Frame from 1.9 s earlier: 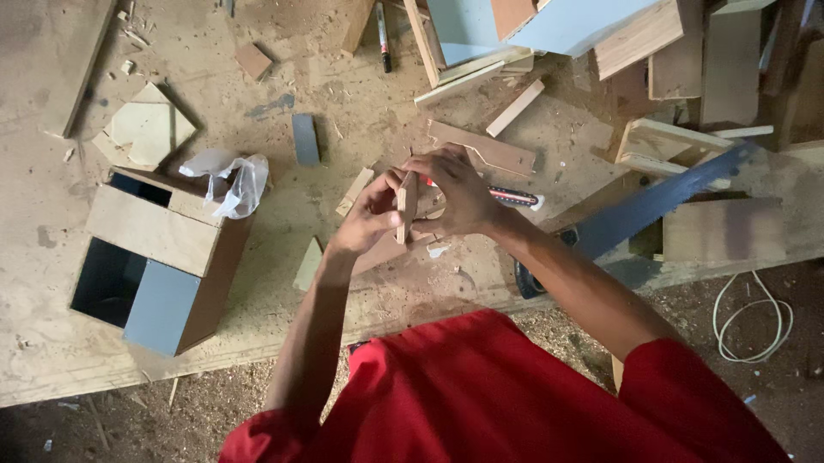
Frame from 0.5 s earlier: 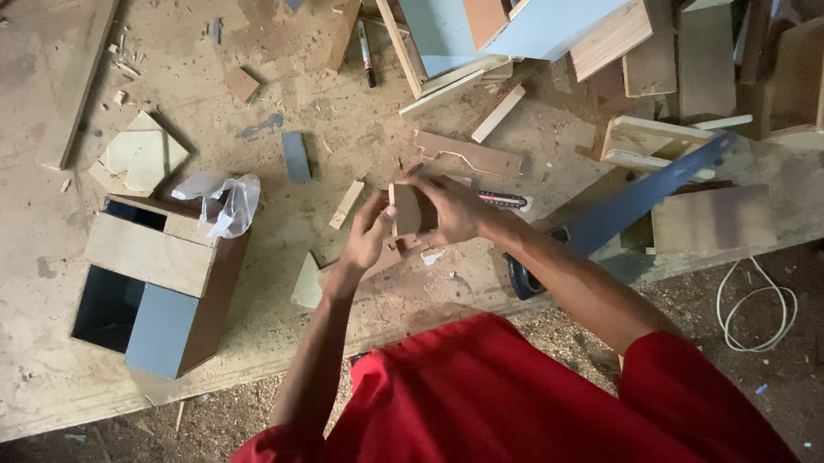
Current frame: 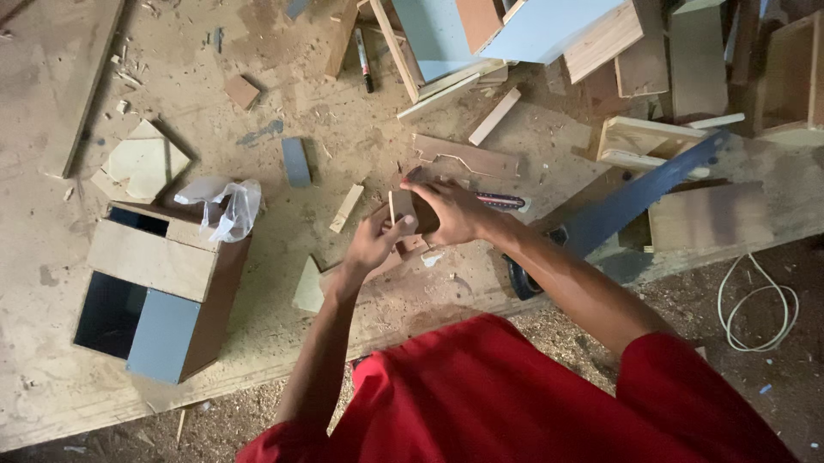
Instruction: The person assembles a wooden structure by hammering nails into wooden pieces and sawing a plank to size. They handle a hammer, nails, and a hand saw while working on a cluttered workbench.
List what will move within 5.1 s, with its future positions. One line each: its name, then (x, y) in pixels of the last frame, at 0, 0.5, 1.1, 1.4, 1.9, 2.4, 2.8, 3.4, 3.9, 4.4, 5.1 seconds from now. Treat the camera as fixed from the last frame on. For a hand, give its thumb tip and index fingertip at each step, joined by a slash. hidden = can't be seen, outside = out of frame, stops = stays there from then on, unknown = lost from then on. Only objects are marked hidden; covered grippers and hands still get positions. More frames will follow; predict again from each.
small brown plywood rectangle: (412, 208) (426, 178) (432, 174) stops
tapered blue-faced plywood piece: (731, 36) (731, 36) (731, 36) (731, 36) (731, 36) (731, 36) (731, 36) (731, 36) (758, 20) (745, 6) outside
long brown wood strip with angled end: (745, 41) (745, 41) (745, 41) (745, 41) (745, 41) (745, 41) (745, 41) outside (785, 23) (774, 13) (738, 34)
left hand: (407, 219)/(407, 207) (400, 212)/(380, 177) (423, 221)/(425, 214) (470, 214)/(464, 224) (633, 230)/(636, 222) (682, 208)/(659, 215) (718, 165)/(697, 175) (802, 109)/(792, 104) (793, 76)/(782, 68) outside outside
right hand: (430, 241)/(404, 183) (434, 209)/(436, 159) (481, 219)/(484, 216) (542, 249)/(546, 259) (683, 265)/(696, 245) (748, 236)/(752, 224) (762, 200)/(757, 194) (821, 77)/outside outside (785, 115)/(790, 116) outside

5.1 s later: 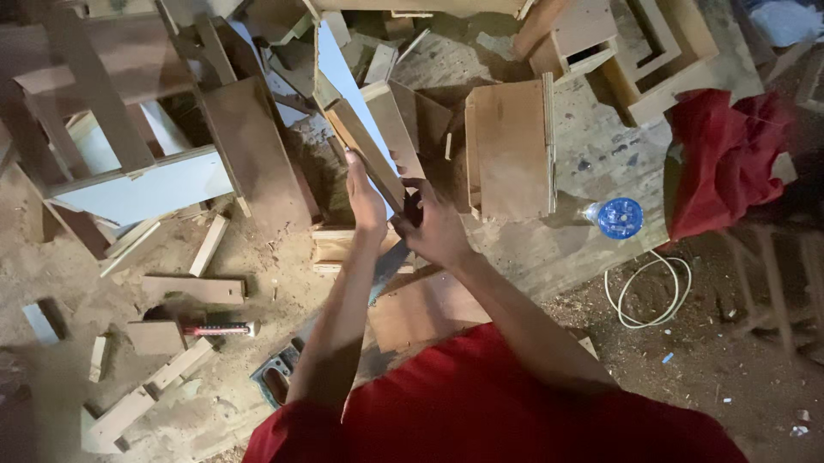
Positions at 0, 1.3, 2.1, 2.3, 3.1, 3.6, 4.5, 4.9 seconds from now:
tapered blue-faced plywood piece: (358, 113) (374, 120) (337, 123) (343, 118) (288, 106) (279, 103) (295, 122) (288, 134)
long brown wood strip with angled end: (367, 154) (392, 192) (355, 181) (359, 190) (357, 177) (363, 177) (366, 180) (387, 221)
left hand: (345, 155)/(386, 153) (364, 173)/(370, 173) (313, 153)/(329, 129) (309, 140)/(322, 110) (313, 124)/(269, 100) (305, 137)/(318, 129) (303, 128)/(319, 128) (313, 154)/(312, 145)
right hand: (396, 218)/(406, 183) (411, 188)/(384, 156) (385, 218)/(413, 214) (387, 228)/(413, 210) (395, 236)/(412, 254) (387, 236)/(396, 220) (390, 230)/(397, 218) (423, 144)/(440, 92)

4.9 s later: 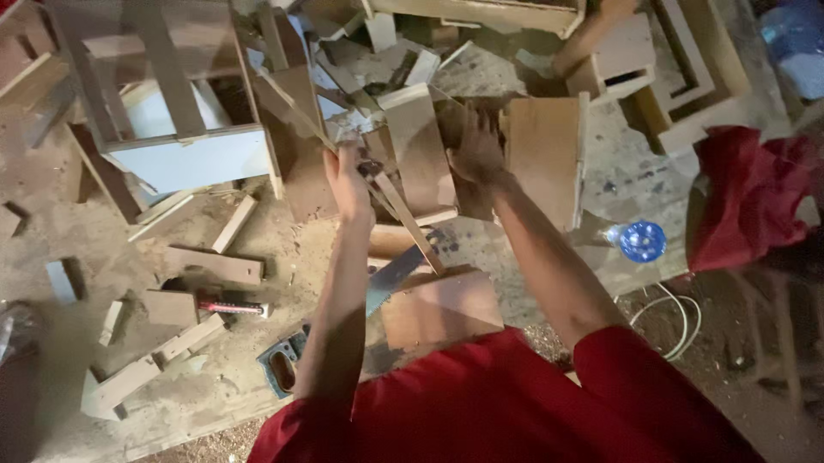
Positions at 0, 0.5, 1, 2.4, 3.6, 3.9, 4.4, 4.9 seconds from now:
tapered blue-faced plywood piece: (315, 126) (306, 113) (301, 100) (256, 82) (288, 119) (296, 153) (305, 159) (319, 143)
long brown wood strip with angled end: (406, 219) (397, 207) (391, 194) (373, 160) (378, 162) (382, 175) (391, 179) (405, 166)
narrow plywood panel with pale end blocks: (420, 154) (407, 144) (391, 137) stops
dark brown plywood board: (457, 129) (453, 124) (434, 108) (427, 114) stops
left hand: (346, 143)/(345, 135) (346, 153)/(345, 150) (355, 147)/(351, 148) (334, 141)/(299, 126) (315, 148)/(334, 121) (325, 169)/(350, 153) (377, 174)/(361, 158) (375, 169)/(355, 147)
right hand: (449, 148)/(473, 99) (438, 155)/(471, 102) (427, 150)/(466, 96) (432, 202)/(425, 197) (431, 188)/(426, 171) (436, 194)/(428, 177) (427, 198)/(433, 181) (436, 191)/(437, 174)

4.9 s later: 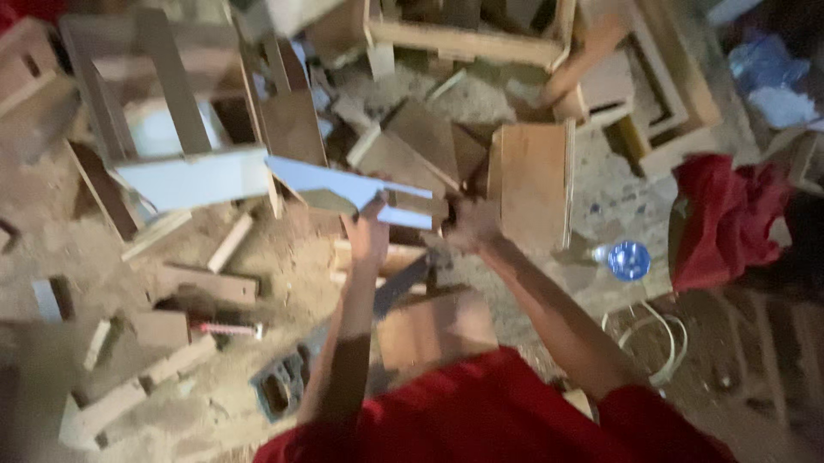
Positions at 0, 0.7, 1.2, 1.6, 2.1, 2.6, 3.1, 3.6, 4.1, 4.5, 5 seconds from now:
tapered blue-faced plywood piece: (345, 190) (376, 206) (395, 236) stops
long brown wood strip with angled end: (418, 203) (441, 203) (467, 220) stops
shallow plywood box: (435, 329) (435, 329) (435, 329) (435, 329) (435, 329) (464, 325) (458, 307) (467, 305) (459, 298) (455, 300) (450, 286)
left hand: (383, 200)/(364, 179) (375, 203)/(376, 194) (416, 250)/(412, 235) (426, 273)/(422, 256) (426, 291)/(411, 256) (426, 291)/(399, 242) (411, 269)/(397, 241) (416, 265)/(401, 247) (413, 264)/(400, 244) (413, 267)/(401, 242) (401, 280)/(402, 249)
right hand: (442, 220)/(442, 203) (465, 207)/(469, 192) (459, 278)/(451, 267) (442, 289)/(446, 272) (448, 262)/(449, 262) (452, 339)/(453, 280) (458, 339)/(441, 268) (464, 303)/(437, 267) (459, 307)/(437, 265) (454, 311)/(439, 256) (449, 321)/(439, 249)

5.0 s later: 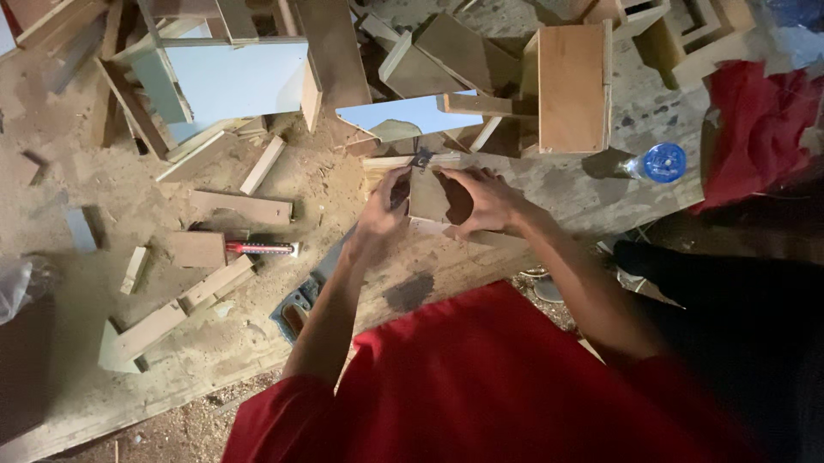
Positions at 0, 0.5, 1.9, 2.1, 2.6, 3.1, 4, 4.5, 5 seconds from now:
left hand: (406, 200)/(409, 169) (406, 200)/(408, 170) (384, 211)/(382, 196) (385, 210)/(383, 195) (385, 207)/(383, 193) (384, 211)/(382, 193) (387, 213)/(379, 194) stops
right hand: (454, 241)/(447, 169) (455, 241)/(445, 169) (469, 249)/(457, 180) (466, 249)/(453, 179) (466, 245)/(453, 181) (472, 230)/(453, 178) (470, 228)/(453, 176) (466, 235)/(452, 176) (465, 237)/(450, 178)

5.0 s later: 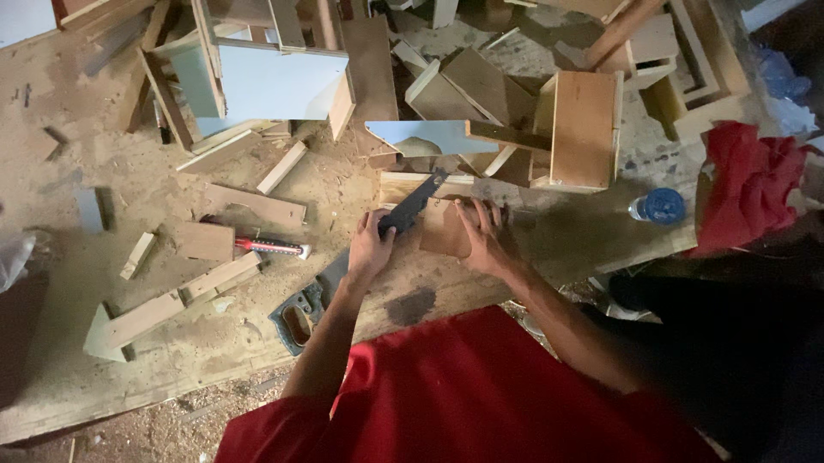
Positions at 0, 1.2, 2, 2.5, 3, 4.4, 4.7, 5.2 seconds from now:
left hand: (392, 230)/(386, 212) (326, 267)/(318, 251) (279, 302)/(255, 287) (276, 303)/(262, 296) (286, 310)/(279, 298) (150, 313)/(127, 294) (149, 313)/(123, 294) (142, 317)/(122, 292)
right hand: (467, 259)/(460, 201) (371, 278)/(354, 242) (293, 305)/(281, 285) (293, 307)/(277, 289) (281, 307)/(265, 293) (191, 288)/(176, 269) (187, 288)/(172, 270) (184, 285)/(168, 270)

